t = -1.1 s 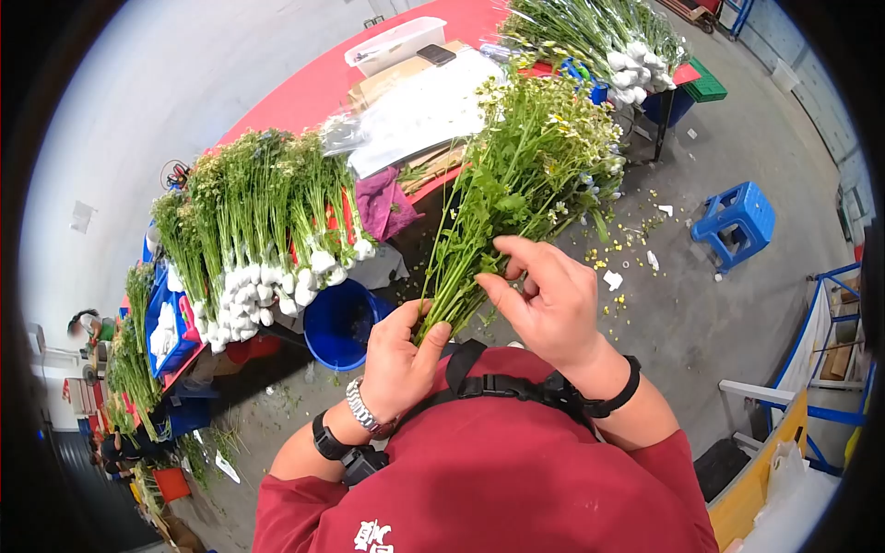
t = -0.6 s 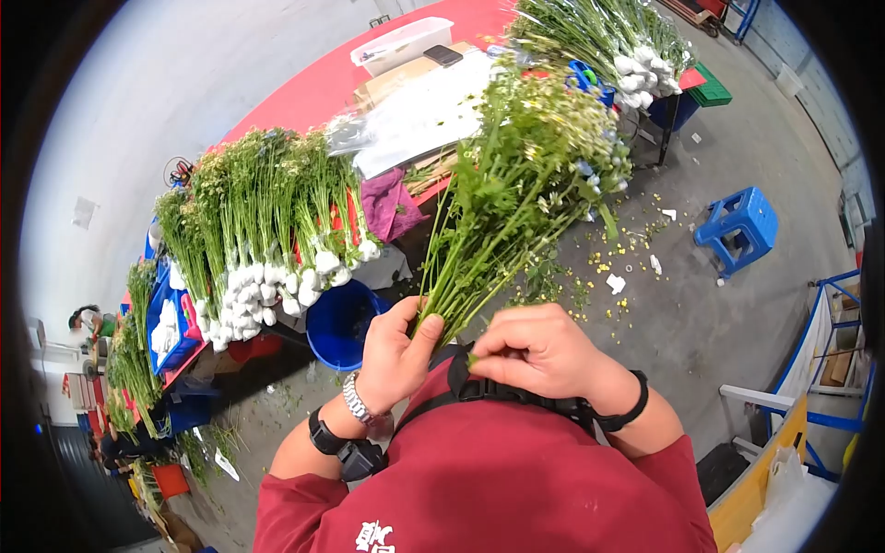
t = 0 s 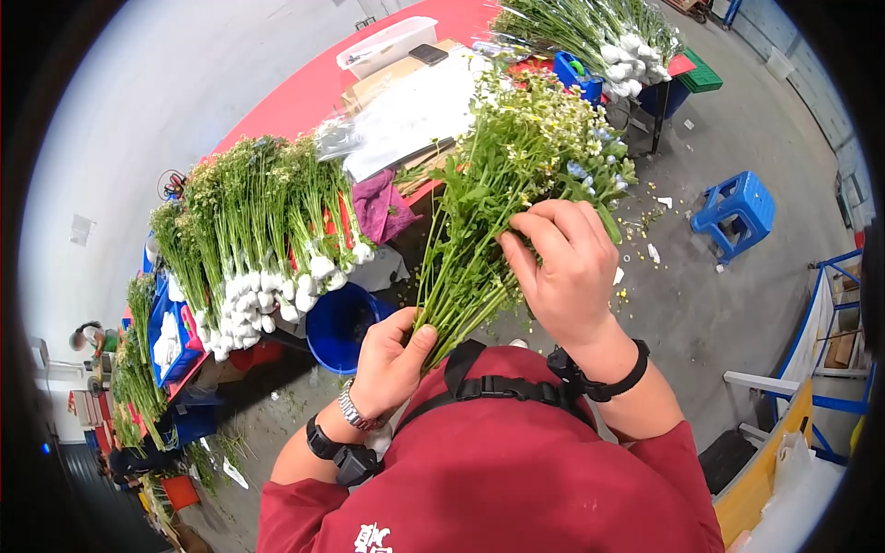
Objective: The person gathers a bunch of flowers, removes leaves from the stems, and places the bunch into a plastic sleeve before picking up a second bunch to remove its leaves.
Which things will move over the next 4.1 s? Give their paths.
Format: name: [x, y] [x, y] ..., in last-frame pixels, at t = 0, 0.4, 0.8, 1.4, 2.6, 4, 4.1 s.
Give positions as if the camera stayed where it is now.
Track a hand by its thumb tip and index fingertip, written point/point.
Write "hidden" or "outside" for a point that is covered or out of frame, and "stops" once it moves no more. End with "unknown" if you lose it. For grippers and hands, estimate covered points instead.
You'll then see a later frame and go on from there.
bunch of white and blue flowers with leafy stems: [509, 191] [508, 190] [514, 188] [509, 186] [486, 185] [508, 189] [501, 183]
right hand: [513, 236]/[522, 223] [509, 248]/[511, 237] [524, 238]/[529, 237] [487, 293]/[493, 283] [521, 330]/[531, 321] [500, 340]/[505, 331] [504, 339]/[514, 320]

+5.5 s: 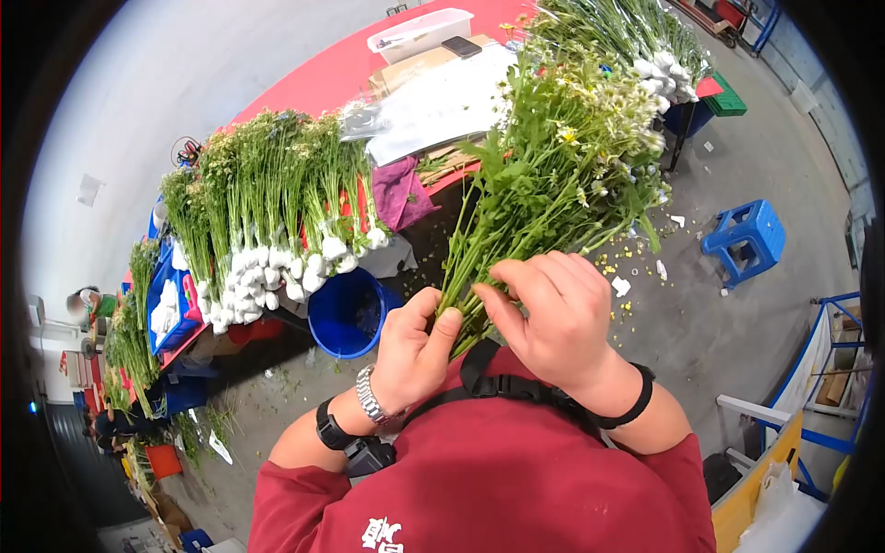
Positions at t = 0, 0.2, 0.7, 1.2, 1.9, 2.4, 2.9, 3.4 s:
bunch of white and blue flowers with leafy stems: [556, 177] [552, 176] [564, 134] [591, 125] [641, 144] [700, 130] [736, 106] [745, 104]
left hand: [458, 312]/[449, 319] [460, 307]/[451, 318] [472, 287]/[462, 276] [499, 274]/[480, 258] [547, 256]/[527, 249] [625, 189]/[610, 183] [666, 138]/[655, 130] [689, 136]/[682, 126]
right hand: [492, 288]/[505, 272] [491, 282]/[509, 270] [500, 245]/[510, 248] [523, 230]/[528, 231] [569, 229]/[577, 240] [641, 170]/[644, 184] [686, 129]/[687, 140] [706, 126]/[708, 133]

